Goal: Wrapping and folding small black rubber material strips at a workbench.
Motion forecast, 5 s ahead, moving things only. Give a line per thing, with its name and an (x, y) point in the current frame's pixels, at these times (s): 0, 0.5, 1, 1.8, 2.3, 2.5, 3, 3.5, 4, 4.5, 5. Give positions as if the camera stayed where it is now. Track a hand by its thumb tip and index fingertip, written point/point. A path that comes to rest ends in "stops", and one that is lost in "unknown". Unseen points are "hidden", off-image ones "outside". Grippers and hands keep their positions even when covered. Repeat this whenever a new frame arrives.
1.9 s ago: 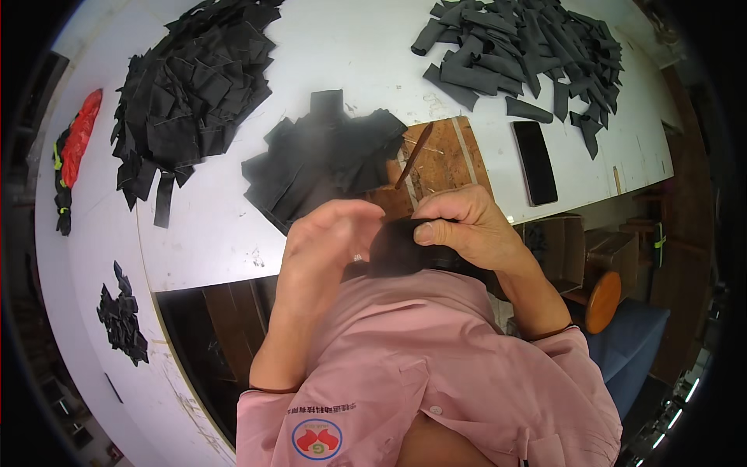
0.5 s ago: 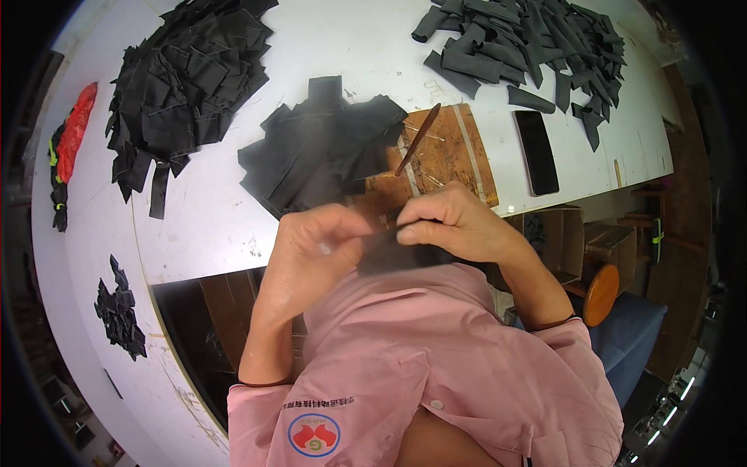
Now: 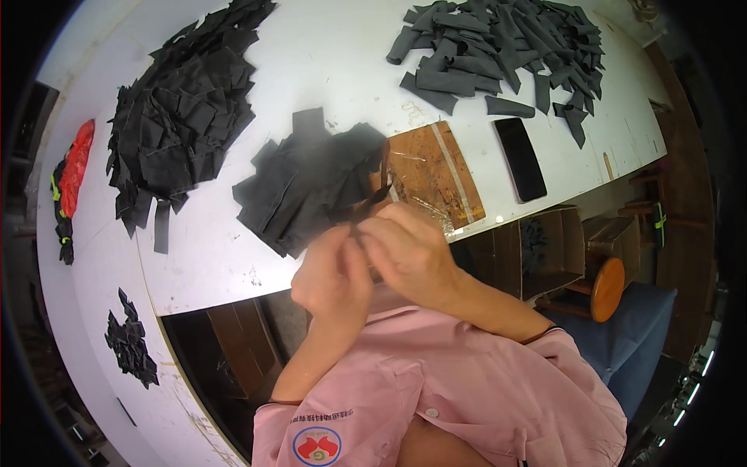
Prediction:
black stitched fabric sleeve: (364, 212) (362, 223) (380, 252) (382, 202) (379, 259) (364, 164) (364, 173) (376, 182) (378, 178) (357, 172) (370, 170)
left hand: (350, 238)/(346, 234) (350, 234)/(350, 222) (384, 265)/(375, 229) (378, 217)/(367, 200) (337, 216)/(345, 136) (329, 166)/(355, 125) (333, 172)/(348, 149) (363, 189)/(358, 161) (353, 172)/(353, 168) (340, 181)/(329, 175) (394, 176)/(388, 160)
right hand: (368, 240)/(370, 228) (378, 233)/(372, 241) (383, 230)/(381, 238) (400, 203)/(409, 194) (400, 168)/(415, 182) (383, 136)/(389, 161) (372, 152)/(386, 176) (375, 160)/(380, 178) (377, 224)/(391, 168) (384, 193)/(400, 180) (379, 191)/(393, 187)

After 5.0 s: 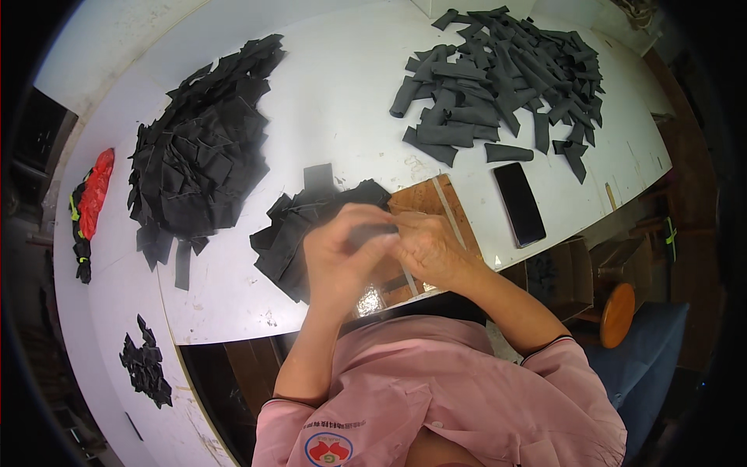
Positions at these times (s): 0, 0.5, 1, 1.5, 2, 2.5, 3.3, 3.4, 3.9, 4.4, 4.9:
black stitched fabric sleeve: (371, 235) (394, 237) (375, 242) (379, 240) (357, 248) (451, 113) hidden hidden hidden hidden hidden
black stitched fabric sleeve: (319, 184) (319, 184) (319, 184) (319, 184) (319, 184) (319, 184) (333, 274) (355, 291) (397, 262) (392, 264) (389, 265)
left hand: (392, 242)/(386, 227) (410, 250)/(400, 245) (369, 248)/(374, 228) (391, 238)/(386, 225) (335, 243)/(336, 230) (299, 174)/(299, 169) (317, 233)/(308, 219) (351, 255)/(341, 241) (367, 311)/(364, 292) (363, 304)/(369, 298) (357, 303)/(361, 294)
right hand: (380, 253)/(393, 247) (384, 254)/(395, 251) (384, 258)/(393, 246) (383, 251)/(394, 243) (380, 257)/(400, 250) (402, 177)/(397, 189) (361, 301)/(368, 279) (357, 315)/(355, 306) (395, 266)/(384, 286) (393, 263)/(384, 293) (388, 268)/(377, 291)

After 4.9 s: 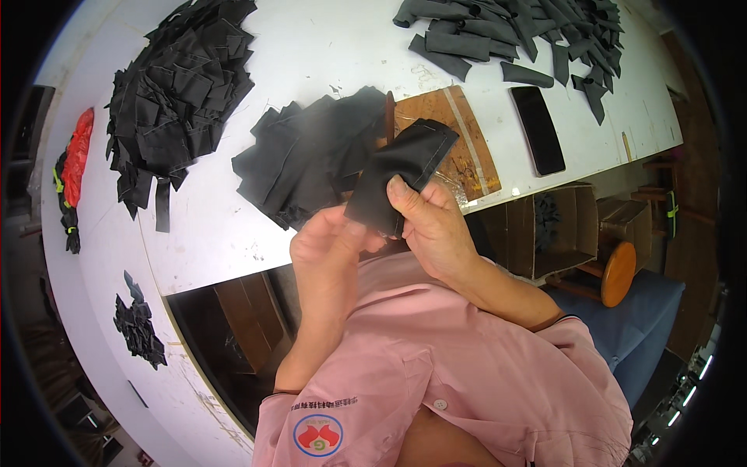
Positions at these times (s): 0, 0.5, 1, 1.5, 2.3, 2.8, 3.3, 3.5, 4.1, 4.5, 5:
black stitched fabric sleeve: (398, 173) (380, 179) (351, 179) (357, 180) (383, 200) (363, 155) (406, 141) (378, 140) (375, 133) (390, 132) (388, 137)
left hand: (359, 220)/(363, 209) (352, 222)/(348, 223) (350, 211)/(338, 195) (340, 201)/(332, 185) (359, 200)/(357, 168) (305, 170)/(388, 71) (392, 144)/(373, 93) (363, 144)/(355, 116) (368, 140)/(359, 127) (406, 142)/(401, 123) (386, 137)/(398, 100)
right hand: (397, 176)/(382, 206) (377, 232)/(389, 224) (381, 205)/(379, 194) (373, 203)/(375, 215) (397, 196)/(407, 188) (396, 96)/(402, 123) (394, 112)/(405, 134) (379, 114)/(385, 136) (393, 159)/(418, 144) (388, 154)/(399, 140) (385, 162)/(396, 142)

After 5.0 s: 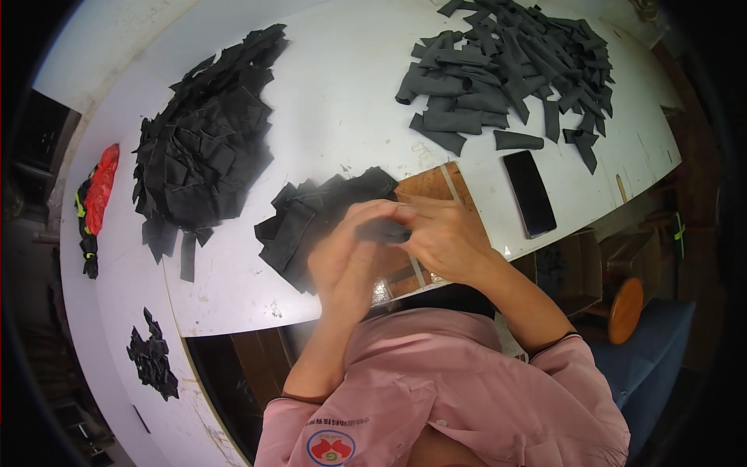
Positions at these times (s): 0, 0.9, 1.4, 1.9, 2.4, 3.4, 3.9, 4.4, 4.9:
black stitched fabric sleeve: (383, 232) (361, 231) (366, 236) (467, 57) hidden hidden hidden hidden hidden
black stitched fabric sleeve: hidden hidden hidden hidden (290, 214) (412, 260) (429, 241) (395, 251) (379, 263)
left hand: (379, 238)/(389, 204) (308, 228)/(326, 221) (333, 222)/(339, 209) (261, 216)/(251, 207) (274, 195)/(269, 200) (349, 258)/(352, 235) (391, 298)/(383, 279) (376, 275)/(372, 275) (373, 268)/(365, 264)
right hand: (384, 246)/(393, 228) (388, 249)/(412, 236) (384, 246)/(409, 238) (458, 78)/(431, 112) (416, 241)/(408, 258) (392, 274)/(385, 263) (423, 238)/(412, 246) (409, 253)/(417, 252) (388, 270)/(391, 261)

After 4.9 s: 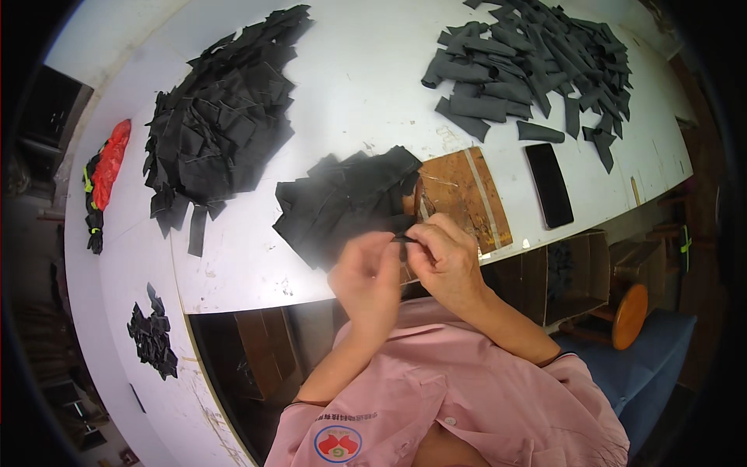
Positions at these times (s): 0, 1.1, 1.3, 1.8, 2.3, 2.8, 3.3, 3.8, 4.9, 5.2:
black stitched fabric sleeve: (403, 238) (397, 326) (389, 317) (402, 250) (402, 208) (385, 191) (406, 210) (408, 206) (432, 194) (423, 196)
left hand: (395, 243)/(388, 238) (385, 344)/(414, 279) (374, 337)/(408, 270) (396, 246)/(392, 233) (343, 187)/(398, 160) (360, 187)/(379, 153) (395, 213)/(389, 177) (391, 205)/(380, 174) (447, 206)/(443, 203) (436, 202)/(432, 199)
right hand: (411, 246)/(415, 236) (402, 312)/(405, 306) (405, 289)/(407, 288) (412, 251)/(425, 244) (428, 172)/(435, 194) (402, 169)/(405, 191) (407, 186)/(411, 202) (411, 188)/(419, 203) (418, 218)/(418, 203) (419, 213)/(422, 206)

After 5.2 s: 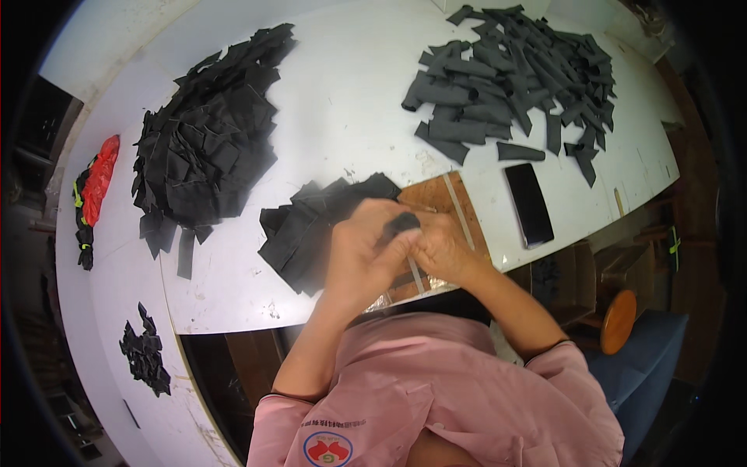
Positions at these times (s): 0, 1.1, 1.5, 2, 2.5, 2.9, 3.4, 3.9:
black stitched fabric sleeve: (399, 226) (370, 237) (429, 193) hidden hidden hidden hidden hidden
black stitched fabric sleeve: hidden hidden hidden (270, 226) (369, 296) (387, 306) (393, 272) (371, 262)
left hand: (411, 233)/(407, 230) (339, 237)/(349, 224) (311, 220)/(312, 209) (251, 210)/(245, 213) (348, 287)/(322, 261) (348, 284)/(360, 267) (374, 294)/(373, 292) (361, 280)/(352, 268)
right hand: (396, 242)/(399, 234) (386, 251)/(411, 244) (418, 204)/(427, 209) (424, 242)/(418, 256) (362, 296)/(373, 270) (393, 295)/(399, 286) (403, 287)/(407, 264) (391, 272)/(386, 264)

